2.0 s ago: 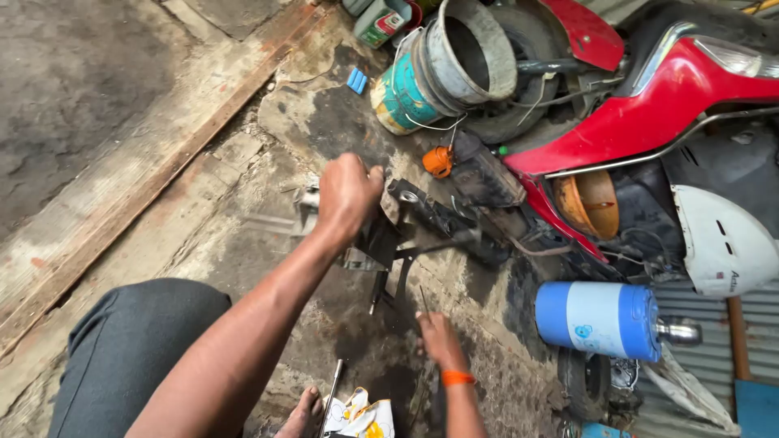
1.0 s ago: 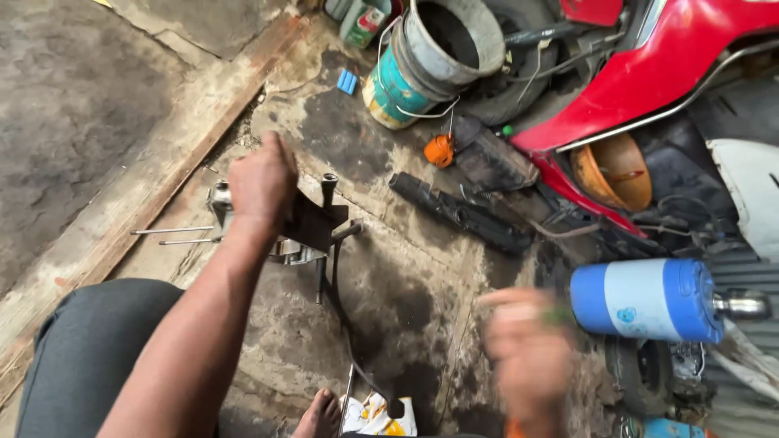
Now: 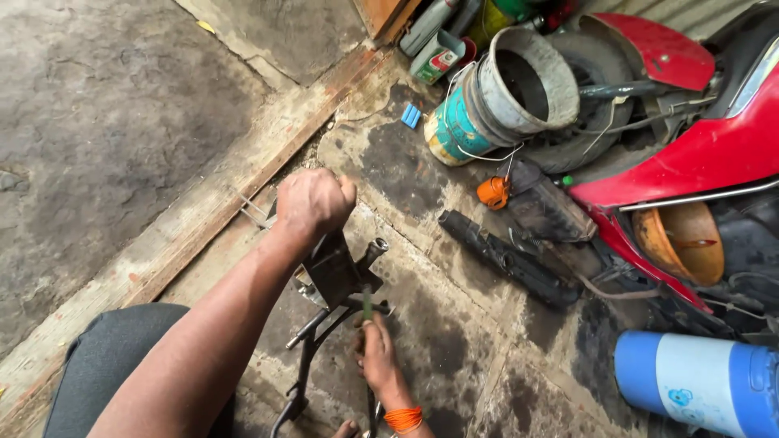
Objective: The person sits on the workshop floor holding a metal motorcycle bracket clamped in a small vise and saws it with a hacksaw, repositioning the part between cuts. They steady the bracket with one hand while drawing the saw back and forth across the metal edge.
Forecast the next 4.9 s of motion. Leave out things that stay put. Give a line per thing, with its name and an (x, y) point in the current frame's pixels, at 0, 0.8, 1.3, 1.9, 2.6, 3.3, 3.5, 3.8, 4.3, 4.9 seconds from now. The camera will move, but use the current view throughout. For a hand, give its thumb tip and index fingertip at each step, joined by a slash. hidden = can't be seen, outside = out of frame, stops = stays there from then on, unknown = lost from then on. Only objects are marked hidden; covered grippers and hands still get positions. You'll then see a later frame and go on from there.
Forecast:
metal motorcycle casing with black bracket: (329, 265) (331, 267) (334, 269) (333, 270) (334, 272) (337, 270) (338, 273) stops
green and black hacksaw blade: (368, 335) (364, 351) (323, 361) (332, 336) (339, 346) (347, 356) (346, 356) (353, 353) (350, 351) (359, 348)
left hand: (344, 178)/(326, 203) (349, 191)/(330, 206) (349, 201)/(335, 210) (349, 203)/(333, 212) (344, 201)/(328, 205) (347, 205)/(334, 212) (350, 210)/(336, 220) (352, 211)/(338, 220) (351, 210)/(338, 218) (356, 213)/(344, 216)
right hand: (367, 321)/(356, 328) (366, 320)/(377, 290) (348, 309)/(363, 286) (353, 305)/(364, 283) (346, 300)/(359, 276) (366, 297)/(376, 276) (364, 296)/(372, 273) (367, 295)/(375, 273) (364, 299)/(373, 273) (368, 292)/(376, 270)

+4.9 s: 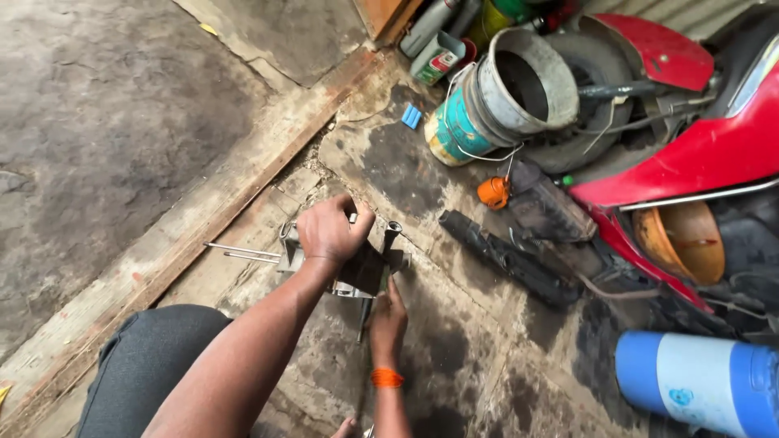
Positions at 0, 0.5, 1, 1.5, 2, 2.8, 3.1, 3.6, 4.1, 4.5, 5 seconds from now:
green and black hacksaw blade: (371, 341) (399, 303) (407, 306) (390, 310) (399, 298) (404, 306) (409, 307) (419, 321) (418, 321) (417, 321) (407, 321)
right hand: (379, 285)/(387, 264) (398, 270)/(400, 251) (407, 287)/(406, 279) (400, 276)/(399, 261) (395, 274)/(401, 254) (398, 290)/(399, 273) (407, 286)/(411, 268) (405, 275)/(405, 267) (405, 275)/(404, 272) (403, 278)/(405, 267) (400, 299)/(402, 288)

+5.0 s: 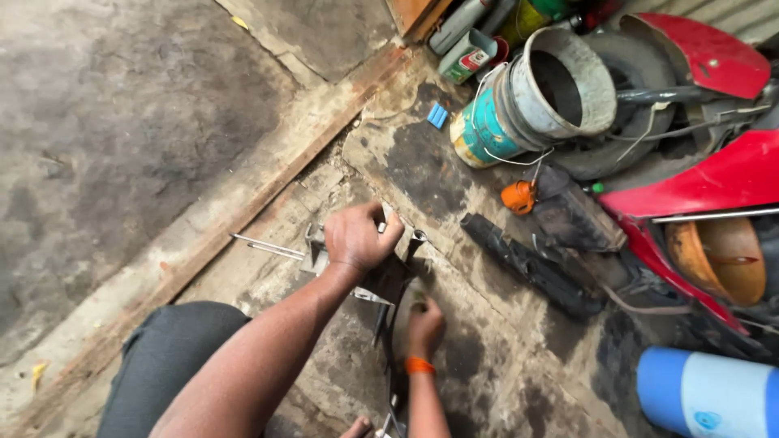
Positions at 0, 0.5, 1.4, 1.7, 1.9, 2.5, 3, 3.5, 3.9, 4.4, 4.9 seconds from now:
green and black hacksaw blade: (425, 328) (452, 308) (456, 309) (447, 307) (451, 320) (457, 314) (449, 311) (448, 331) (435, 338) (432, 332) (427, 319)
right hand: (418, 306)/(422, 294) (432, 274)/(433, 262) (436, 278)/(438, 267) (426, 275)/(429, 264) (425, 280)/(427, 270) (426, 277)/(430, 269) (423, 280)/(425, 270) (426, 283)/(430, 273) (422, 282)/(425, 274) (421, 282)/(427, 272) (419, 284)/(421, 275)

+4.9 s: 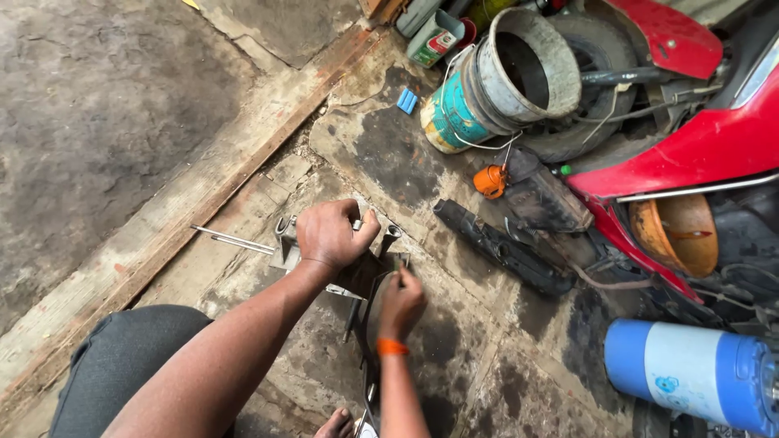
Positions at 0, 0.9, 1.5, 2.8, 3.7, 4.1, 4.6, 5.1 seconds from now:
right hand: (394, 273)/(396, 263) (394, 269)/(398, 258) (397, 273)/(399, 262) (395, 274)/(398, 265) (393, 268)/(397, 258) (391, 291)/(395, 280) (398, 273)/(401, 261) (394, 275)/(398, 263)

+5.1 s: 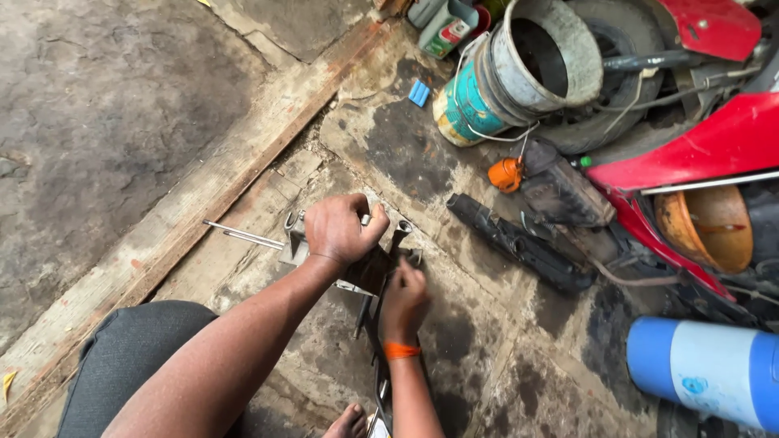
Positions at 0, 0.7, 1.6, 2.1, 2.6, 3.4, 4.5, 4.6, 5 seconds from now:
green and black hacksaw blade: (407, 307) hidden (402, 336) (399, 344) (386, 357) (381, 344) (355, 349) (362, 352) (361, 356)
right hand: (403, 268)/(407, 256) (519, 298)/(518, 291) (403, 305)/(399, 288) (395, 308)/(388, 289) (388, 321)/(383, 308) (383, 311)/(377, 295) (356, 317)/(364, 289) (370, 311)/(377, 288) (368, 315)/(379, 289)

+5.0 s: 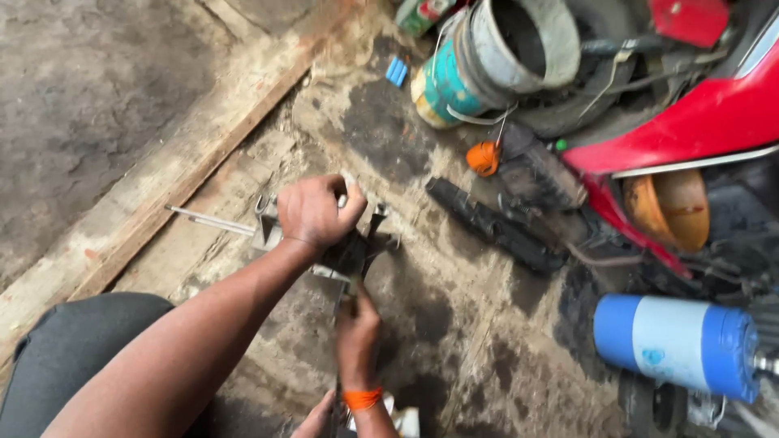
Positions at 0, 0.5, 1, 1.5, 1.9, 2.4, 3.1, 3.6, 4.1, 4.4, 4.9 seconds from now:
green and black hacksaw blade: (342, 344) (349, 347) (355, 339) (366, 339) (361, 323) (357, 344) (392, 327) (382, 346) (383, 347) (381, 343) (377, 346)
right hand: (348, 301)/(358, 274) (357, 293)/(353, 284) (357, 294)/(344, 291) (366, 280)/(373, 257) (366, 267)/(368, 246) (364, 267)/(364, 248) (389, 294)/(389, 277) (383, 318)/(377, 295) (381, 315)/(374, 294) (379, 314)/(370, 293) (375, 315)/(362, 297)

